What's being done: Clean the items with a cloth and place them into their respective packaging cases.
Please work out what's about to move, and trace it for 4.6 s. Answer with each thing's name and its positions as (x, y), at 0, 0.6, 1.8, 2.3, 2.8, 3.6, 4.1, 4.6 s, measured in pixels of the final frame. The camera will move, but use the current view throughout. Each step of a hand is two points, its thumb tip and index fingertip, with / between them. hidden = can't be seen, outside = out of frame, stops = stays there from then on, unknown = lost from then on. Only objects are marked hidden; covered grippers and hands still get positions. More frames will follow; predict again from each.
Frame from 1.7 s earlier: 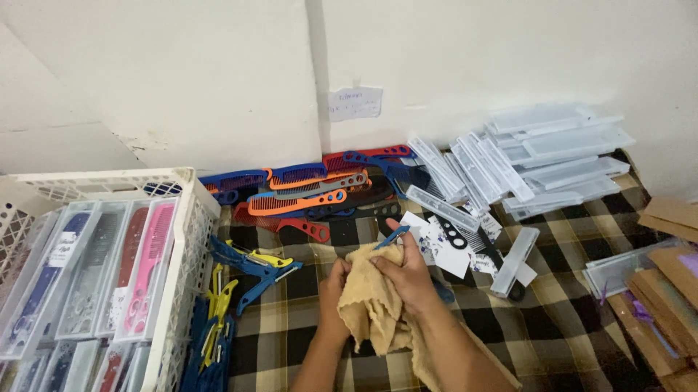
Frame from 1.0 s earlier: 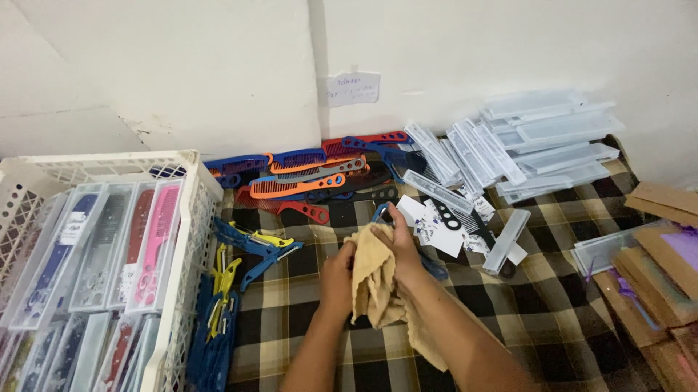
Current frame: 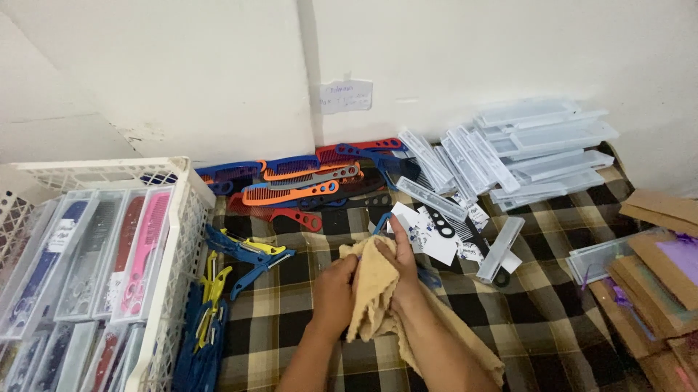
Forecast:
blue peeler: (382, 224) (380, 228) (373, 229) (387, 229) (379, 228) (370, 243) (366, 253) (382, 229)
left hand: (366, 266)/(355, 284) (359, 260)/(354, 283) (360, 265)/(351, 282) (362, 260)/(358, 285) (358, 256)/(357, 283) (356, 256)/(359, 282) (361, 258)/(361, 287) (372, 269)/(370, 261)
right hand: (379, 242)/(391, 217) (377, 247)/(392, 225) (368, 248)/(388, 219) (381, 246)/(404, 225) (371, 250)/(394, 224) (380, 246)/(390, 219) (389, 241)/(401, 218) (397, 234)/(404, 219)

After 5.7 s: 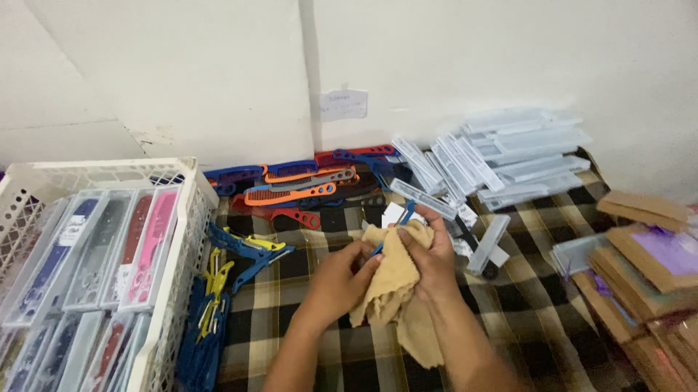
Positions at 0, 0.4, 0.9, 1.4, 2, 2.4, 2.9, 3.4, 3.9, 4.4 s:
tan cloth: (395, 281) (409, 286) (405, 291) (449, 308) (417, 337) (445, 315) (395, 335) (399, 317) (397, 322) (393, 325)
blue peeler: (393, 233) (390, 275) (371, 264) (354, 254) (365, 258) (364, 276) (365, 270) (365, 265) (361, 266) (371, 294)
left hand: (380, 257)/(376, 264) (389, 282)/(391, 294) (376, 304)/(389, 298) (359, 283)/(367, 279) (365, 286)/(371, 288) (366, 284)/(372, 270) (373, 295)/(382, 277) (364, 292)/(367, 296) (359, 293)/(372, 296) (375, 303)/(382, 314)
right hand: (403, 232)/(416, 210) (423, 246)/(436, 222) (439, 259)/(462, 245) (526, 316)/(477, 298) (459, 336)/(450, 327) (474, 289)/(481, 257) (383, 267)/(380, 259) (420, 269)/(412, 255) (401, 269)/(405, 261) (392, 274)/(405, 243)

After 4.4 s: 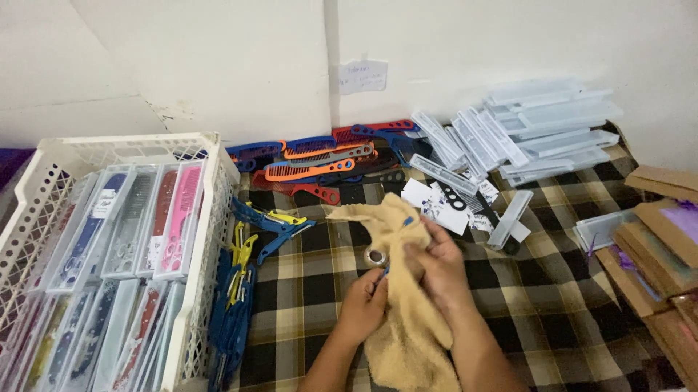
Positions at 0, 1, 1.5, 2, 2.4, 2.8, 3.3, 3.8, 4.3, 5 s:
tan cloth: (406, 299) (400, 300) (398, 296) (394, 267) (398, 269) (516, 290) (522, 309) stops
blue peeler: (385, 269) (410, 231) (413, 231) (373, 248) (373, 252) (360, 267) (363, 258) (366, 260) (373, 241) (348, 253)
clear plastic case: (444, 174) (444, 174) (444, 174) (444, 174) (444, 174) (444, 174) (444, 174) (444, 174) (444, 180) (409, 301)
left hand: (388, 277)/(395, 288) (392, 283)/(383, 303) (388, 278)/(393, 288) (381, 261)/(373, 270) (376, 253)/(381, 253) (359, 258)/(354, 264) (361, 256)/(365, 258) (365, 258)/(373, 249) (371, 258)/(373, 245) (394, 279)/(414, 271)
right hand: (406, 249)/(419, 218) (398, 270)/(398, 255) (395, 265)/(388, 256) (394, 289)/(397, 264) (390, 276)/(403, 291) (469, 345)/(417, 313) (400, 303)/(397, 282) (435, 218)/(439, 212) (450, 192)/(460, 179) (432, 299)/(422, 284)

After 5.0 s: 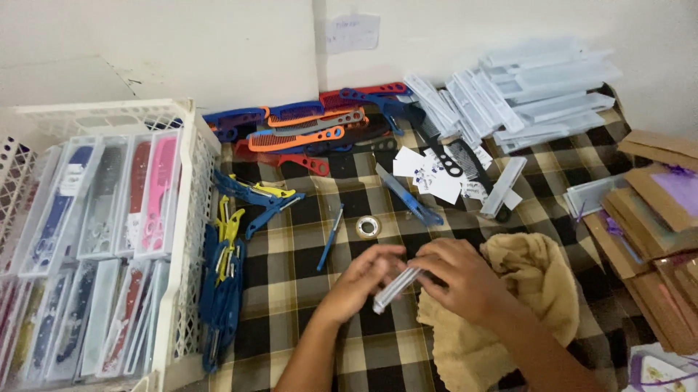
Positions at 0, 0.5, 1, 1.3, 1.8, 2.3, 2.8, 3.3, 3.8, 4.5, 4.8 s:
tan cloth: (518, 292) (518, 292) (518, 292) (518, 292) (500, 296) (473, 327) (455, 303) (389, 308) (454, 251) (417, 283) (500, 234)
clear plastic case: (398, 286) (404, 276) (409, 260) (398, 268) (411, 270) (409, 269) (411, 270) (435, 278) (416, 296) (404, 314) (425, 302)
left hand: (382, 261)/(402, 251) (387, 274)/(402, 261) (394, 278)/(387, 266) (390, 298)/(385, 265) (396, 303)/(392, 264) (397, 302)/(392, 262) (399, 305)/(392, 264) (407, 328)/(401, 270) (406, 327)/(403, 280) (413, 330)/(407, 290) (408, 333)/(412, 290)
right hand: (421, 279)/(411, 264) (420, 270)/(418, 270) (411, 275)/(416, 277) (411, 277)/(413, 264) (489, 312)/(514, 269) (492, 329)/(492, 273) (446, 345)/(461, 309) (407, 339)/(393, 311) (444, 270)/(453, 259) (423, 299)/(421, 271) (500, 245)/(531, 202)

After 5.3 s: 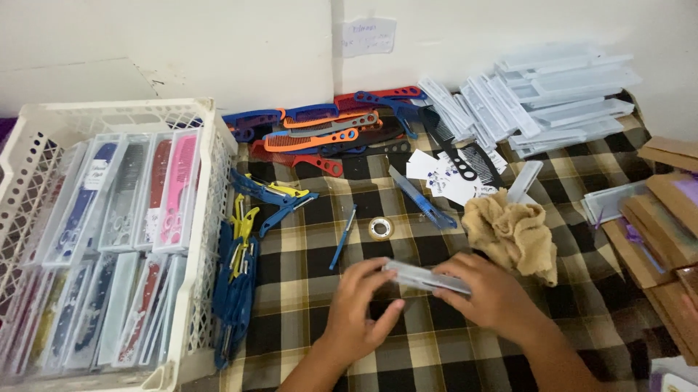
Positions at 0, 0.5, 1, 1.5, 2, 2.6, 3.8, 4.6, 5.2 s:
tan cloth: (509, 234) (509, 234) (509, 234) (509, 234) (557, 230) (441, 283) (542, 230) (534, 223) (395, 295)
clear plastic case: (426, 279) (421, 278) (422, 281) (429, 286) (430, 291) (416, 305) (434, 298) (432, 294) (442, 282)
left hand: (402, 304)/(396, 276) (404, 302)/(411, 285) (404, 302)/(401, 283) (409, 314)/(406, 279) (410, 316)/(407, 277) (412, 321)/(409, 280) (416, 326)/(411, 279) (416, 327)/(408, 278) (406, 329)/(410, 280)
right hand: (438, 294)/(432, 277) (420, 297)/(423, 284) (417, 304)/(428, 306) (468, 253)/(478, 225) (553, 230)/(577, 228) (431, 288)/(426, 278) (494, 242)/(494, 223) (526, 252)/(537, 230) (407, 323)/(406, 293)

